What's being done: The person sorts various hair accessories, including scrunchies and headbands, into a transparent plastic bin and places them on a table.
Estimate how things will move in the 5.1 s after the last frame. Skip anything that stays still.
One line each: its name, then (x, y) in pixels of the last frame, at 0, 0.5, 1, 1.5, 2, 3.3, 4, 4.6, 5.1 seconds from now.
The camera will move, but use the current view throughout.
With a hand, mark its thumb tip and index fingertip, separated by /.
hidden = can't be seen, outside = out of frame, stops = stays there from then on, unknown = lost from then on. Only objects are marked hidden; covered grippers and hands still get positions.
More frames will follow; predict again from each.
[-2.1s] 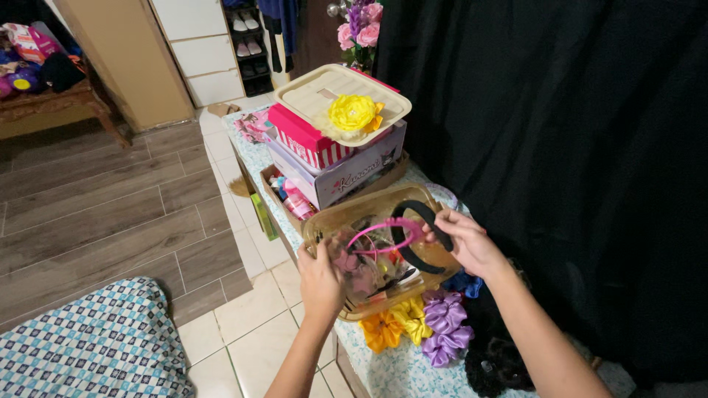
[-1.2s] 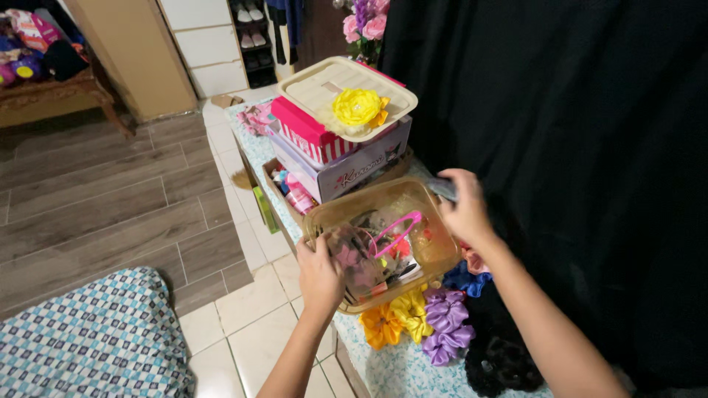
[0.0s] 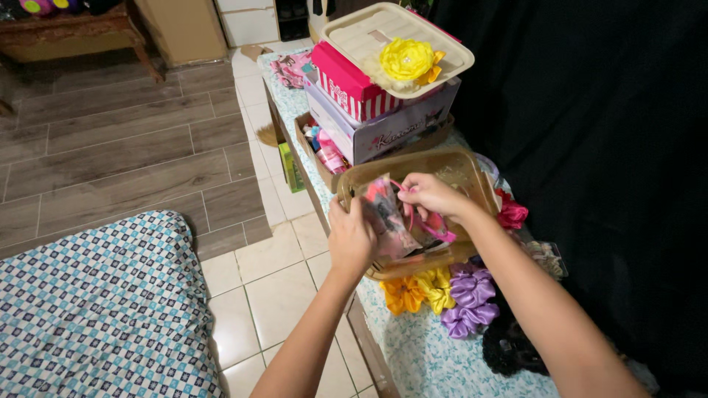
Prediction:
amber transparent plastic bin: (416, 212) (411, 212) (413, 210) (401, 203) (402, 203) (419, 205) stops
pair of pink crown headbands: (426, 218) (442, 195) (440, 181) (426, 184) (481, 152) (585, 293) (590, 313) (551, 271) (549, 220)
pale green braided headband: hidden (440, 215) (419, 216) stops
left hand: (364, 219)/(362, 198) (363, 219)/(359, 197) (364, 220)/(358, 201) (358, 203)/(345, 182) (358, 205)/(346, 184) (538, 296)/(538, 293) (581, 371)/(563, 351) (555, 285)/(557, 276) (405, 204)/(399, 175)
right hand: (400, 194)/(403, 198) (445, 191)/(448, 191) (465, 185)/(466, 184) (446, 196)/(446, 201) (529, 169)/(519, 176) (627, 286)/(600, 270) (654, 269)/(651, 259) (530, 303)/(537, 269) (548, 228)/(542, 219)

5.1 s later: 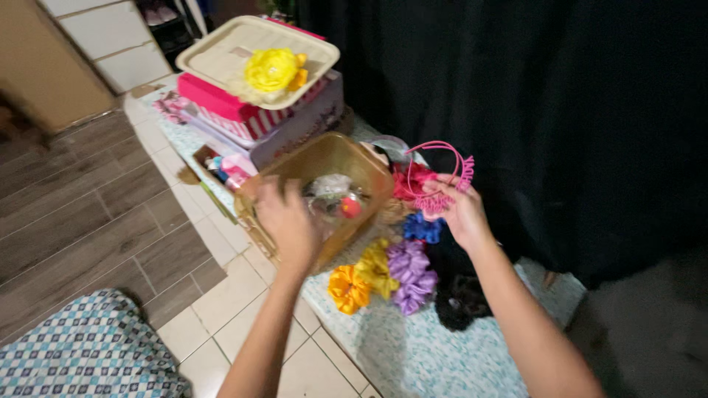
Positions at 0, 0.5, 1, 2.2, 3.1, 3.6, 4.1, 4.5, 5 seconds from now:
amber transparent plastic bin: (319, 199) (311, 203) (299, 205) (311, 209) (315, 212) (309, 212) (314, 210) stops
pair of pink crown headbands: (440, 177) (383, 158) (383, 158) hidden hidden hidden hidden hidden hidden
pale green braided headband: (330, 202) (330, 202) (309, 184) (378, 153) stops
clear pouch of pink hair clips: (307, 221) (307, 221) (307, 221) (295, 214) (412, 162) (422, 192) stops
small clear packet of hair accessories: hidden hidden hidden hidden (299, 209) (299, 209) (291, 224) (431, 151) (424, 187)
left hand: (310, 205)/(293, 180) (254, 221)/(225, 200) (251, 224)/(218, 204) (250, 223)/(226, 208) stops
right hand: (445, 184)/(438, 177) (400, 156)/(412, 142) (323, 180)/(323, 179) (293, 253)/(281, 220) (440, 156)/(436, 149) (350, 201)/(350, 185) (303, 220)/(301, 213) (440, 155)/(445, 147) (318, 244)/(318, 235)

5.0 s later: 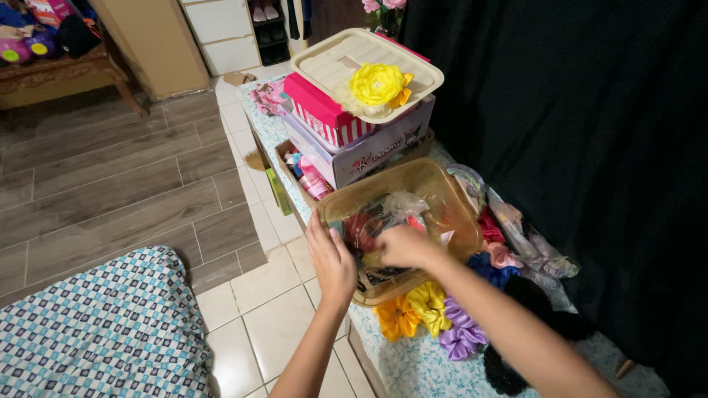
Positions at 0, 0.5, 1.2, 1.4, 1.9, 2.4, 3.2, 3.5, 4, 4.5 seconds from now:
amber transparent plastic bin: (398, 230) (396, 231) (401, 231) (399, 231) (403, 238) (406, 240) (404, 242) (405, 245) (404, 242) (403, 238)
silver beaded headband: (382, 238) (392, 213) (496, 190) (490, 198) (478, 192) stops
white card of colorful hair clips: (424, 260) (424, 260) (424, 260) (424, 260) (424, 266) (418, 257) (423, 210) (439, 204) (426, 203) (378, 63)
right hand: (381, 260)/(381, 250) (407, 234)/(409, 234) (505, 207)/(508, 204) (503, 202)/(502, 193) (441, 262)/(434, 262) (428, 251)/(427, 250) (435, 219)/(430, 214) (452, 221)/(444, 215) (431, 221)/(430, 204) (381, 78)/(388, 67)

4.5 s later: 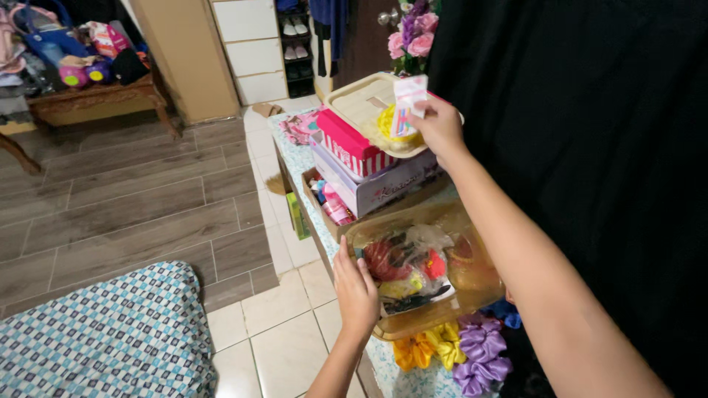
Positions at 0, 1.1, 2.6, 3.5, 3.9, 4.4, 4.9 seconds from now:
white card of colorful hair clips: (408, 106) (401, 126) stops
plastic bag of red hair ties: (395, 254) (428, 227) (406, 100) stops
yellow flower clip in clear wrapper: (400, 287) (400, 287) (389, 279) (410, 103) (406, 100) stops
blue bow headband: hidden hidden (361, 259) (361, 259) (361, 259) (362, 264) (390, 250)
right hand: (408, 118)/(415, 109) (432, 209)/(433, 208) (399, 280)/(395, 261) (420, 130)/(442, 94) (399, 106)/(416, 85) (372, 295)/(376, 272) (397, 254)/(399, 260)

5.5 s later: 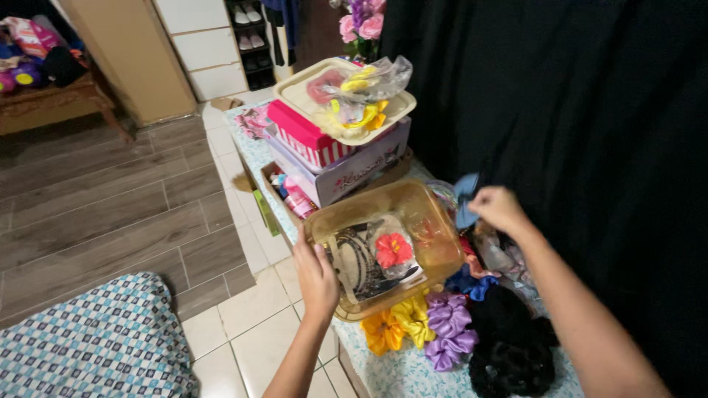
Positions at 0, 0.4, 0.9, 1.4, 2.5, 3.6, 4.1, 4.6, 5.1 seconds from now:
amber transparent plastic bin: (383, 250) (381, 249) (382, 252) (384, 252) (389, 261) (373, 265) (373, 252) (378, 251) (387, 255)
red flower clip in clear wrapper: (393, 250) (386, 251) (394, 263) (473, 188) (486, 225) stops
pack of black headbands and clips: (371, 263) (371, 263) (371, 263) (371, 263) (374, 260) (493, 197) (391, 222) (370, 253) (376, 255)
left hand: (318, 245)/(302, 226) (315, 247)/(300, 228) (316, 249)/(300, 226) (319, 250)/(302, 228) (322, 261)/(306, 236) (291, 271)/(280, 248) (299, 259)/(285, 239) (300, 257)/(287, 236) (318, 254)/(300, 229)
right hand: (470, 201)/(475, 203) (389, 233)/(381, 219) (382, 253)/(383, 252) (498, 187)/(501, 178) (345, 257)/(340, 231) (529, 177)/(536, 161) (342, 245)/(321, 236) (341, 241)/(327, 236) (352, 266)/(338, 239)

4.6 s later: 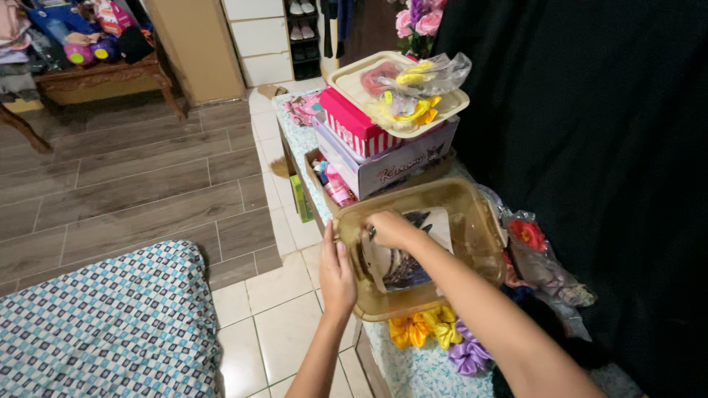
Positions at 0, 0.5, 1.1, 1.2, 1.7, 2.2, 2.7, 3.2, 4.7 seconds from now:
amber transparent plastic bin: (418, 248) (428, 252) (406, 243) (397, 238) (395, 234) (393, 236) (390, 233) (390, 226) (390, 226)
silver beaded headband: hidden hidden hidden hidden hidden hidden hidden (507, 222) (444, 214)
pack of black headbands and clips: (407, 250) (413, 253) (385, 251) stops
left hand: (341, 244)/(330, 222) (359, 243)/(344, 217) (354, 241)/(329, 215) (340, 240)/(318, 214) (340, 232)/(317, 209) (337, 231)/(313, 208) (338, 229)/(308, 207) (383, 212)/(378, 187) (438, 233)/(432, 230)
right hand: (377, 235)/(363, 228) (386, 261)/(376, 232) (407, 223)/(402, 211) (458, 189)/(451, 179) (460, 257)/(459, 244) (468, 254)/(472, 246) (474, 269)/(479, 263) (494, 245)/(497, 238) (439, 187)/(436, 191)

